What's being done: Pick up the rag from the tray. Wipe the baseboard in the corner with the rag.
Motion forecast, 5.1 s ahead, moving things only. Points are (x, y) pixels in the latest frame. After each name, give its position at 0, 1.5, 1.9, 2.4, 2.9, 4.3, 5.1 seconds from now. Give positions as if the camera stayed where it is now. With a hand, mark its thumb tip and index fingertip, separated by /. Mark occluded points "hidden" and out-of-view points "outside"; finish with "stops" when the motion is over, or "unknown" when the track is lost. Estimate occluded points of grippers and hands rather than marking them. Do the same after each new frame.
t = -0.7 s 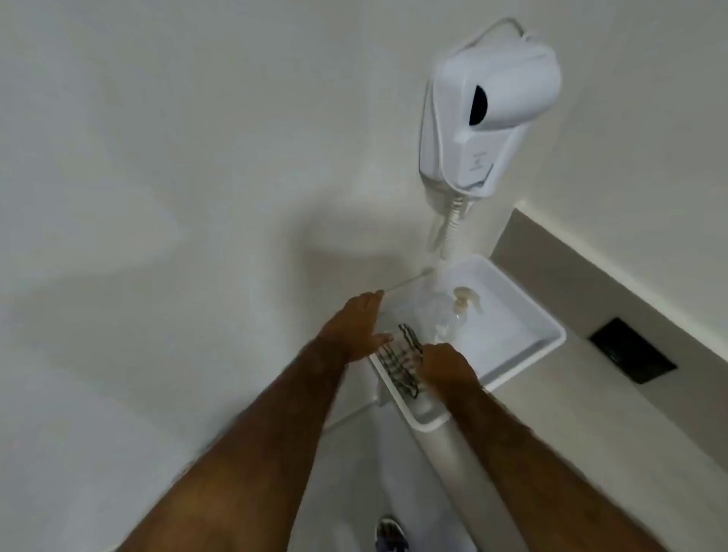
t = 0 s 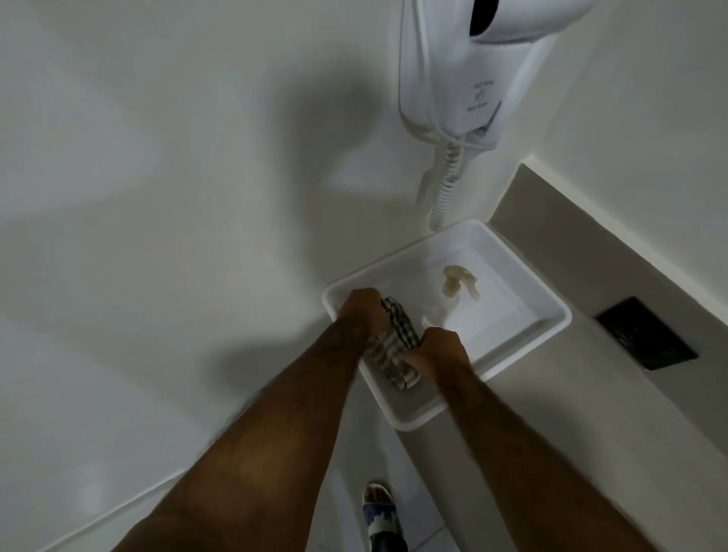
checkered black and white rag: (394, 344) (37, 500) (174, 494) (218, 474) (221, 486) (226, 456) (195, 471)
left hand: (387, 317)/(375, 313) (1, 521)/(9, 502) (155, 507)/(157, 498) (217, 477)/(214, 471) (221, 490)/(216, 489) (223, 458)/(221, 459) (195, 471)/(181, 477)
right hand: (398, 357)/(419, 349) (71, 478)/(86, 459) (192, 482)/(196, 472) (230, 466)/(229, 463) (227, 456)/(206, 455) (207, 424)/(194, 421) (209, 423)/(196, 421)

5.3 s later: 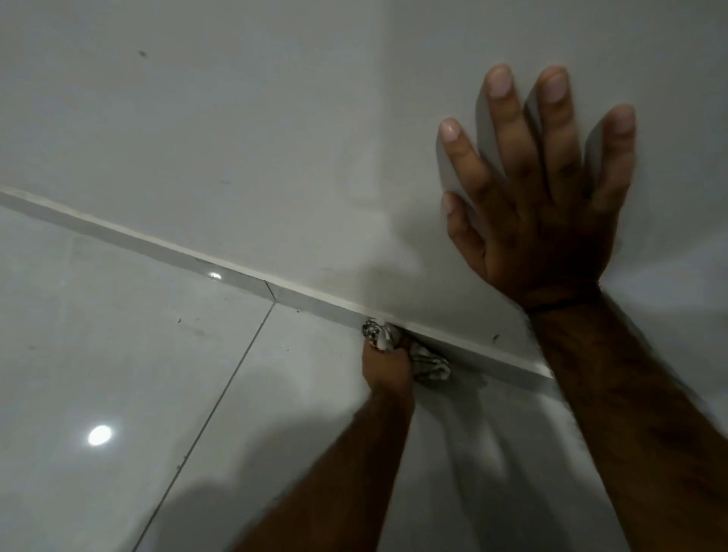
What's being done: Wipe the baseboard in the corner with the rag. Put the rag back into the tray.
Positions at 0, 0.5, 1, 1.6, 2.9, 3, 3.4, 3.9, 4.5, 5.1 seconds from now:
checkered black and white rag: (405, 348) (446, 362) (451, 363) (367, 340) (355, 334) (358, 321) (385, 299) hidden hidden hidden
left hand: (402, 337)/(390, 323) (446, 358)/(436, 343) (447, 357)/(442, 343) (359, 324)/(367, 330) (340, 322)/(348, 316) (341, 314)/(347, 303) (355, 289)/(364, 285) unknown
right hand: (467, 184)/(479, 107) (465, 184)/(466, 115) (468, 187)/(467, 117) (465, 187)/(468, 116) (398, 315)/(412, 319) (414, 319)/(426, 359) (416, 309)/(419, 299) unknown

